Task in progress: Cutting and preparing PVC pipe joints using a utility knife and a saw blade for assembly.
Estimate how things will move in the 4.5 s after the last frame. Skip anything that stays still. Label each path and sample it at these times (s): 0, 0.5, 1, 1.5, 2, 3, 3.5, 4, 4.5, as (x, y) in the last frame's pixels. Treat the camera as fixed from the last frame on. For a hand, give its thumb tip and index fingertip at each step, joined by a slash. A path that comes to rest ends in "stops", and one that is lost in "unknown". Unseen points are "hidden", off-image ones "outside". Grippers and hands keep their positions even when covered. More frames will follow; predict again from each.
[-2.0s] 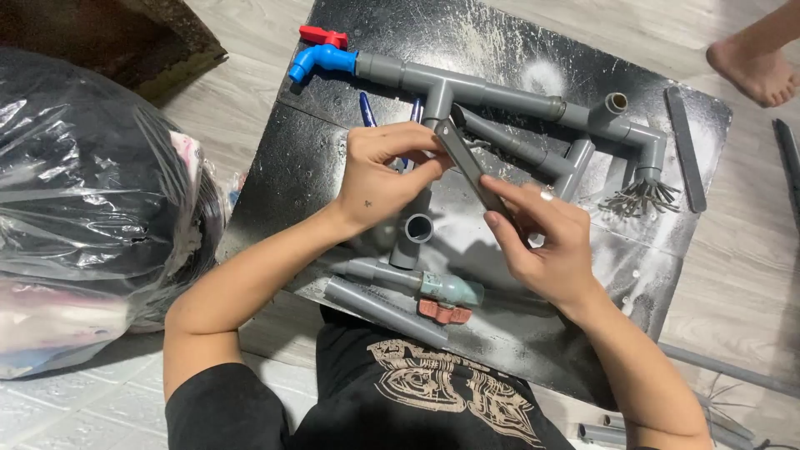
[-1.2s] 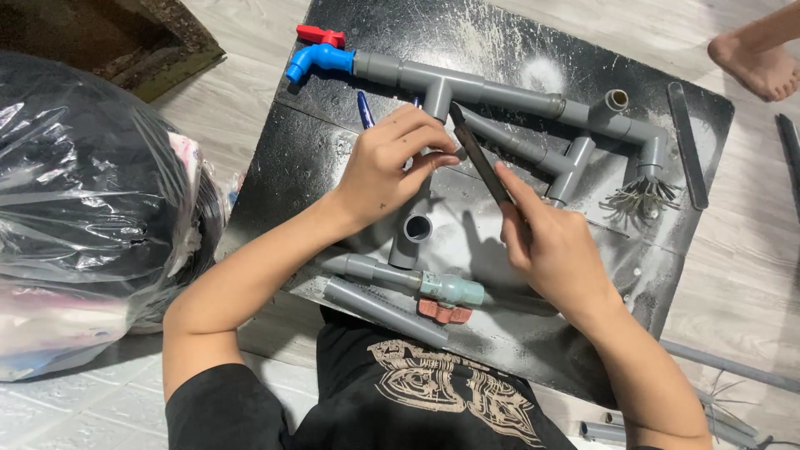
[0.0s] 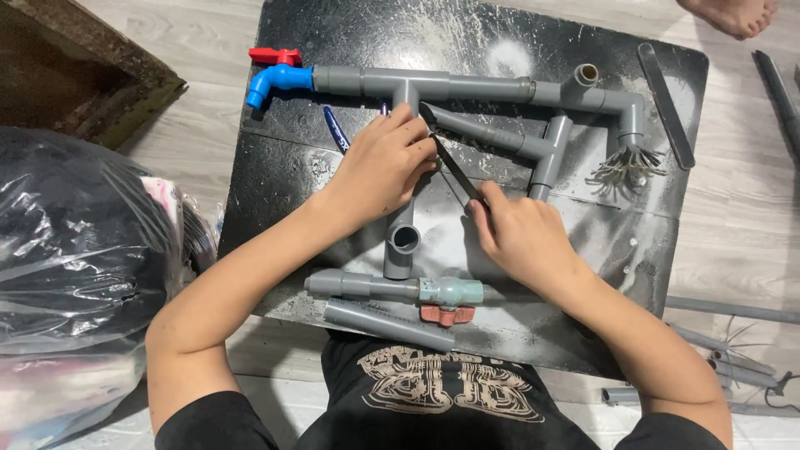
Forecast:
utility knife with black handle: (476, 196) (473, 200) (474, 201) (468, 199) (459, 193) (464, 202) stops
left hand: (435, 156)/(427, 160) (434, 162)/(426, 163) (440, 160)/(423, 165) (450, 172)/(430, 175) (443, 165)/(424, 170) (441, 160)/(423, 170) (435, 175)/(423, 172) (435, 178)/(420, 173) (437, 165)/(420, 174)
right hand: (478, 205)/(484, 202) (482, 212)/(492, 223) (484, 216)/(498, 227) (478, 212)/(486, 221) (468, 206)/(476, 214) (472, 211)/(479, 224) stops

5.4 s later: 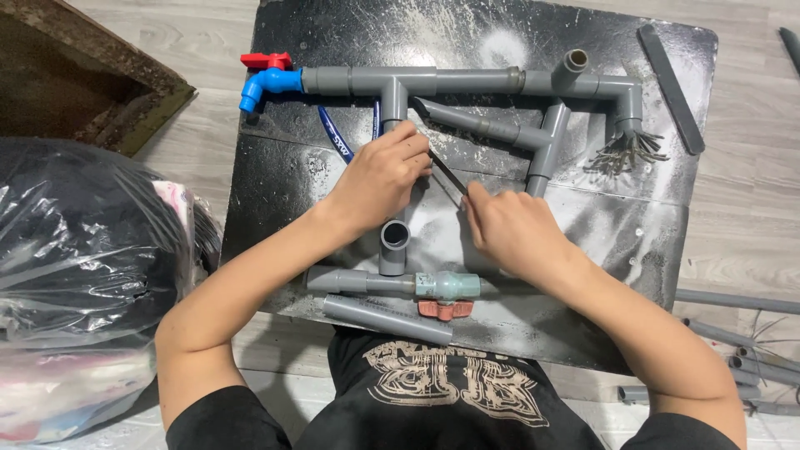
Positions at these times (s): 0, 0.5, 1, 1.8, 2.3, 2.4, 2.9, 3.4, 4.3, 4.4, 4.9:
left hand: (435, 160)/(416, 171) (424, 146)/(422, 149) (428, 156)/(427, 163) (427, 146)/(424, 148) (428, 157)/(431, 160) (412, 142)/(418, 143) (423, 150)/(426, 154) (422, 143)/(426, 147) (419, 148)/(421, 149) (412, 144)/(418, 142) (421, 150)/(423, 150)
right hand: (474, 201)/(480, 213) (476, 203)/(485, 207) (480, 200)/(486, 207) (482, 211)/(483, 201) (482, 217)/(481, 204) (484, 217)/(482, 206) (485, 212)/(482, 206) (489, 210)/(488, 205) (485, 210)/(485, 207) stops

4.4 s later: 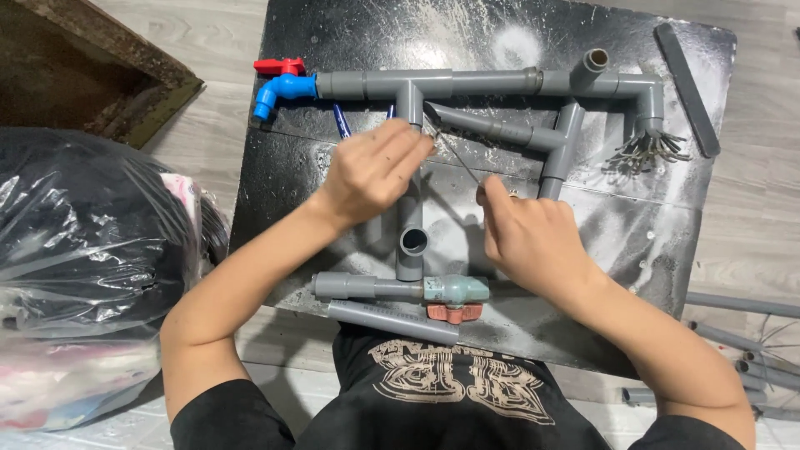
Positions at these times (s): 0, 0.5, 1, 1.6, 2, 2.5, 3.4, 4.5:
small grey PVC piece: (435, 136) hidden hidden (430, 131) (437, 149) (444, 159) (455, 176) hidden
left hand: (423, 143)/(429, 140) (431, 149)/(433, 148) (424, 142)/(427, 143) (420, 132)/(420, 133) (435, 149)/(435, 148) (437, 169)/(442, 169) (454, 185)/(449, 183) (430, 161)/(435, 164)

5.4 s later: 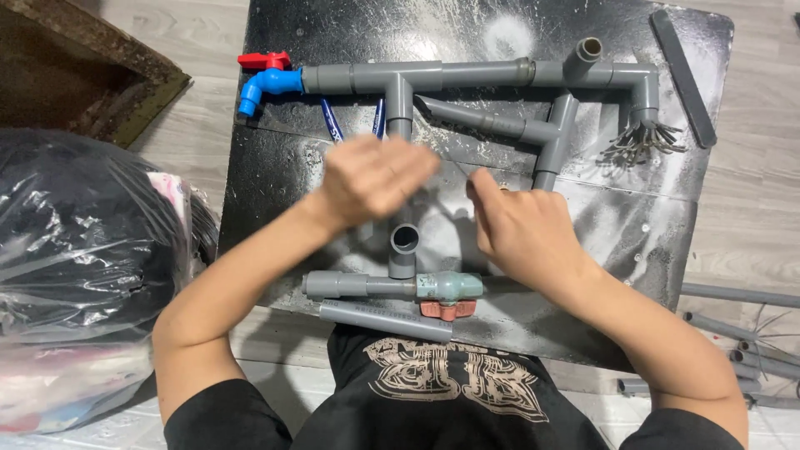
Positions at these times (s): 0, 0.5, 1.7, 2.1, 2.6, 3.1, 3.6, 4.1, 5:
utility knife with black handle: (468, 177) (467, 177) (480, 160) (493, 172) (472, 182) (489, 195) stops
small grey PVC piece: hidden hidden (419, 123) (417, 104) (428, 115) (406, 86) (342, 4) outside (465, 100)
blue-handled flush cutters: (351, 135) (351, 135) (351, 135) (351, 135) (351, 135) (351, 135) (351, 135) (325, 158) (529, 174)
left hand: (427, 152)/(432, 158) (432, 157)/(433, 162) (417, 116)/(410, 127) (406, 112)/(410, 112) (414, 121)/(417, 118) (394, 93)/(392, 96) (345, 43)/(332, 21) outside (471, 127)/(453, 115)
right hand: (485, 201)/(488, 198) (483, 199)/(485, 199) (486, 177)/(502, 186) (503, 186)/(494, 174) (484, 187)/(480, 153) (531, 112)/(544, 127) (471, 147)/(472, 147) (357, 145)/(361, 145) (510, 174)/(507, 147)

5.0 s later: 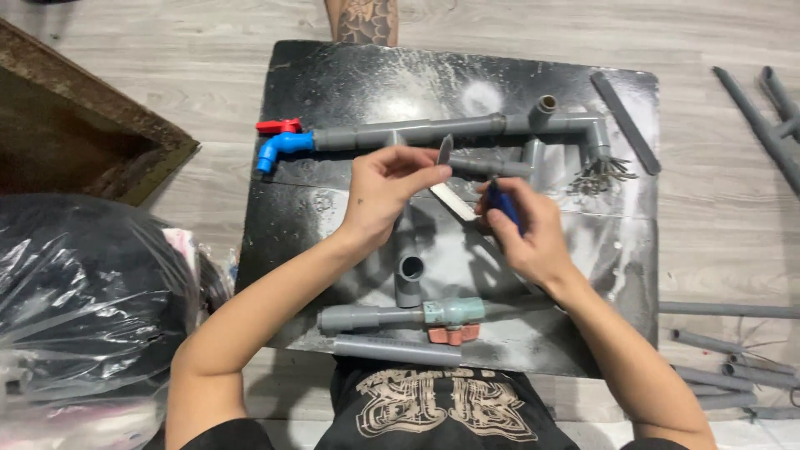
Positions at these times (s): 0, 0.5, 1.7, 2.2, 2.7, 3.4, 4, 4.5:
small grey PVC piece: (445, 153) (462, 177) stops
left hand: (452, 174)/(436, 165) (457, 190)/(450, 180) (456, 194)/(449, 185) stops

